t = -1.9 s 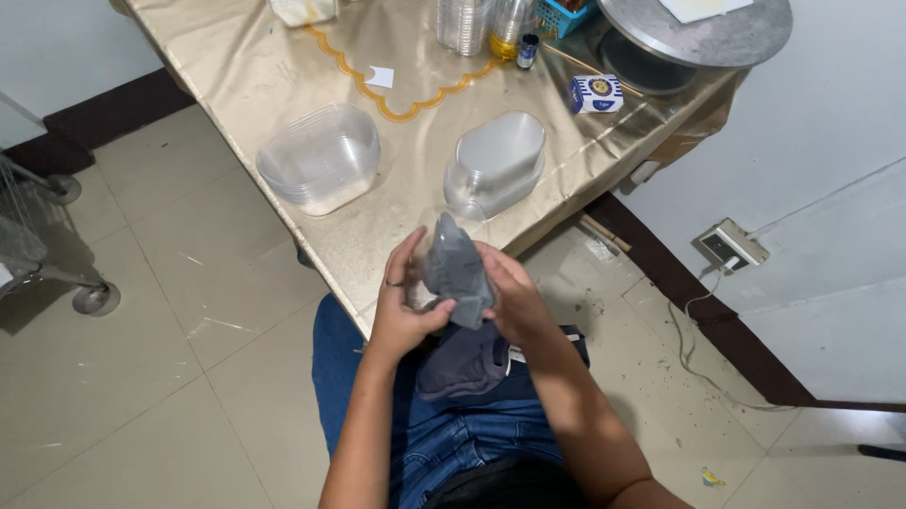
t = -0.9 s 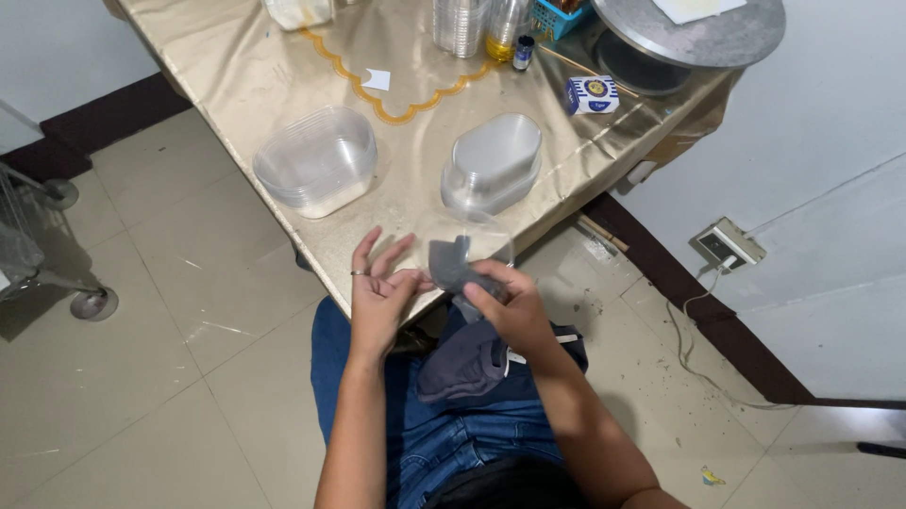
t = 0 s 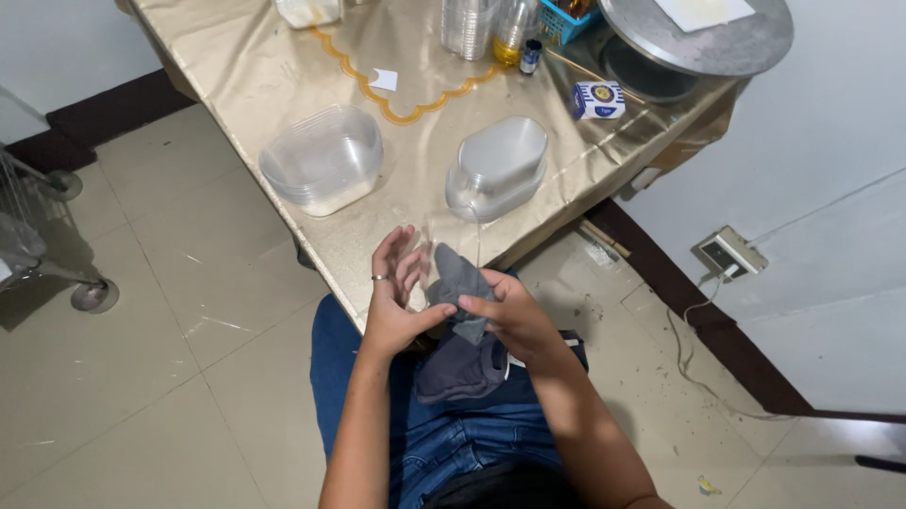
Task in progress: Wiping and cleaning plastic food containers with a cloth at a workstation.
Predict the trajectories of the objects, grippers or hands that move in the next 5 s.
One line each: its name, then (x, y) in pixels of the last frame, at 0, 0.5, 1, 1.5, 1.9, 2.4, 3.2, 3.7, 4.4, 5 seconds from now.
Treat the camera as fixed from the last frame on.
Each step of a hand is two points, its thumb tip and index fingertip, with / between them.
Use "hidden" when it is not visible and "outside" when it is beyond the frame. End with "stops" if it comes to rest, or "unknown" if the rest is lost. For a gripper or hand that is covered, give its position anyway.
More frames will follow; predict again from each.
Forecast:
clear oval plastic container: (447, 263) (457, 262) (460, 269) (434, 248) (436, 253) (403, 279) (434, 277) (422, 316) (476, 255) (439, 257)
grey cloth: (462, 290) (480, 263) (512, 213) (444, 265) (472, 221) (440, 259) (442, 261) (437, 268) (538, 231) (468, 217)
left hand: (452, 310)/(397, 230) (453, 313)/(416, 230) (454, 315)/(418, 229) (431, 285)/(393, 236) (430, 287)/(399, 237) (352, 296)/(408, 258) (379, 311)/(394, 231) (400, 278)/(409, 239) (377, 270)/(405, 242) (392, 295)/(402, 234)
right hand: (458, 307)/(445, 285) (494, 283)/(479, 256) (540, 251)/(525, 226) (425, 335)/(429, 288) (438, 297)/(447, 243) (478, 285)/(453, 249) (438, 293)/(439, 252) (437, 297)/(436, 259) (524, 242)/(527, 234) (430, 295)/(459, 234)

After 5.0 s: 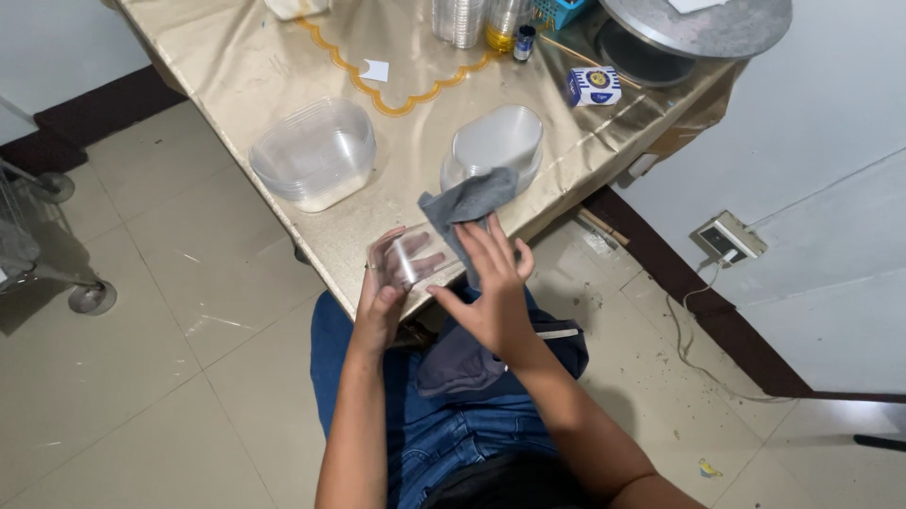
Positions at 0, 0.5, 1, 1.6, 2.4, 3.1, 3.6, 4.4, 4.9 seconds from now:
clear oval plastic container: (439, 250) (414, 250) (443, 246) (426, 259) (378, 277) (396, 297) (391, 287) stops
grey cloth: (469, 209) (467, 239) (498, 220) (426, 228) (411, 266) (432, 265) (408, 308) (399, 261) (404, 314)
left hand: (391, 290)/(400, 227) (347, 283)/(399, 226) (420, 282)/(400, 224) (411, 277)/(390, 225) (297, 263)/(367, 220) (358, 253)/(400, 234) (337, 254)/(397, 231) (351, 258)/(396, 238) (337, 258)/(389, 235)
right hand: (430, 289)/(459, 226) (449, 293)/(466, 230) (486, 272)/(492, 218) (418, 306)/(417, 257) (402, 348)/(412, 280) (362, 284)/(350, 228) (394, 373)/(388, 299) (394, 256)/(385, 211) (395, 350)/(407, 288)

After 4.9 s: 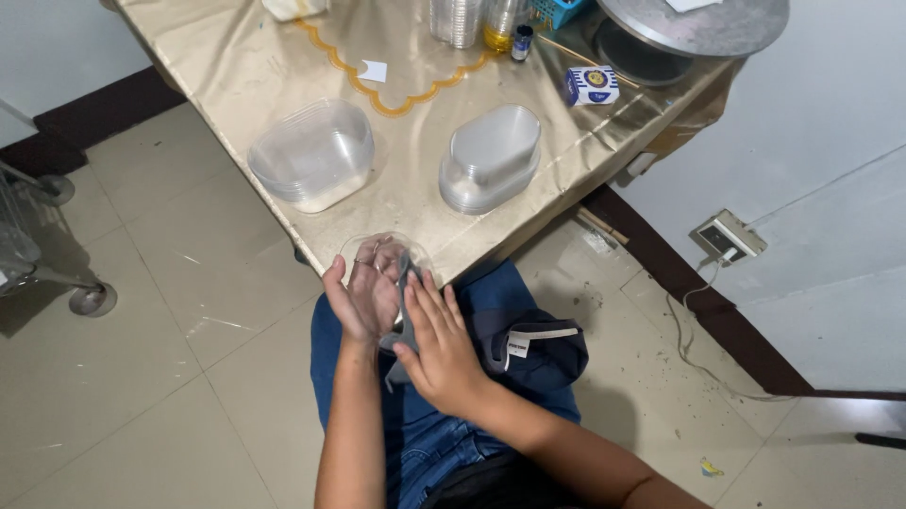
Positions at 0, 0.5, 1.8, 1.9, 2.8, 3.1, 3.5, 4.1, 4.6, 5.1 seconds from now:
clear oval plastic container: (385, 290) (389, 289) (405, 295) (414, 294) (396, 277) (393, 282) (399, 273) (418, 252) (433, 264) (443, 275)
grey cloth: (403, 314) (383, 274) (401, 267) (405, 265) (410, 296) (409, 293) (417, 281) (425, 276) (437, 233) (437, 222)
left hand: (337, 258)/(389, 236) (352, 259)/(384, 232) (381, 268)/(409, 249) (387, 270)/(410, 260) (356, 252)/(398, 226) (353, 251)/(397, 225) (371, 263)/(398, 214) (400, 264)/(400, 202) (409, 270)/(417, 219) (421, 283)/(436, 233)
right hand: (394, 349)/(407, 288) (374, 273)/(378, 211) (398, 290)/(406, 228) (400, 283)/(406, 223) (402, 324)/(421, 258) (400, 326)/(421, 259) (406, 315)/(427, 248) (431, 314)/(454, 248) (428, 275)/(451, 210) (449, 211)/(436, 175)

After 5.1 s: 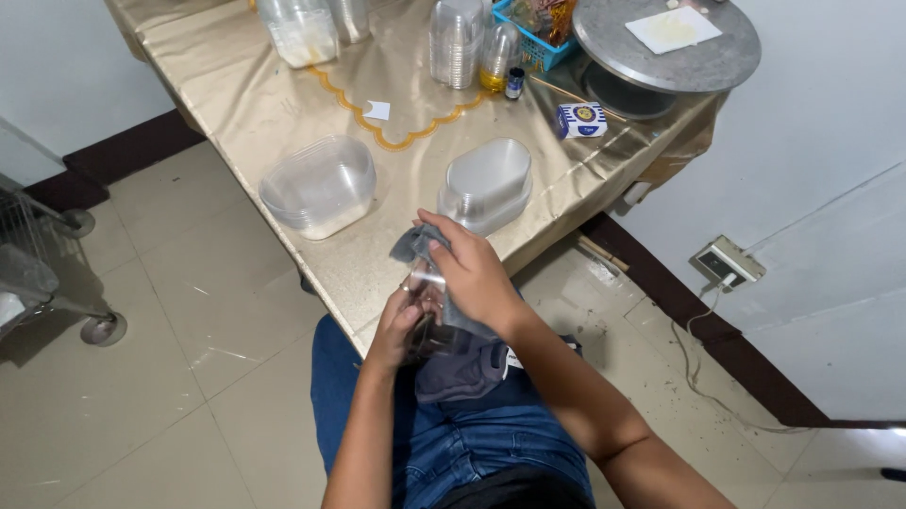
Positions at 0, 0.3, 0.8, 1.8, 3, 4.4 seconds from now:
clear oval plastic container: (432, 300) (406, 305) (399, 281) (404, 283) (431, 296) (444, 305)
grey cloth: (425, 250) (423, 262) (418, 298) (424, 303) (437, 286) (460, 307)
left hand: (411, 308)/(429, 262) (376, 299)/(404, 251) (370, 279)/(405, 247) (373, 278)/(405, 249) (413, 292)/(423, 249) (408, 269)/(430, 271)
right hand: (435, 240)/(424, 208) (425, 280)/(422, 245) (407, 324)/(433, 265) (407, 336)/(439, 275) (426, 327)/(437, 262) (451, 316)/(472, 265)

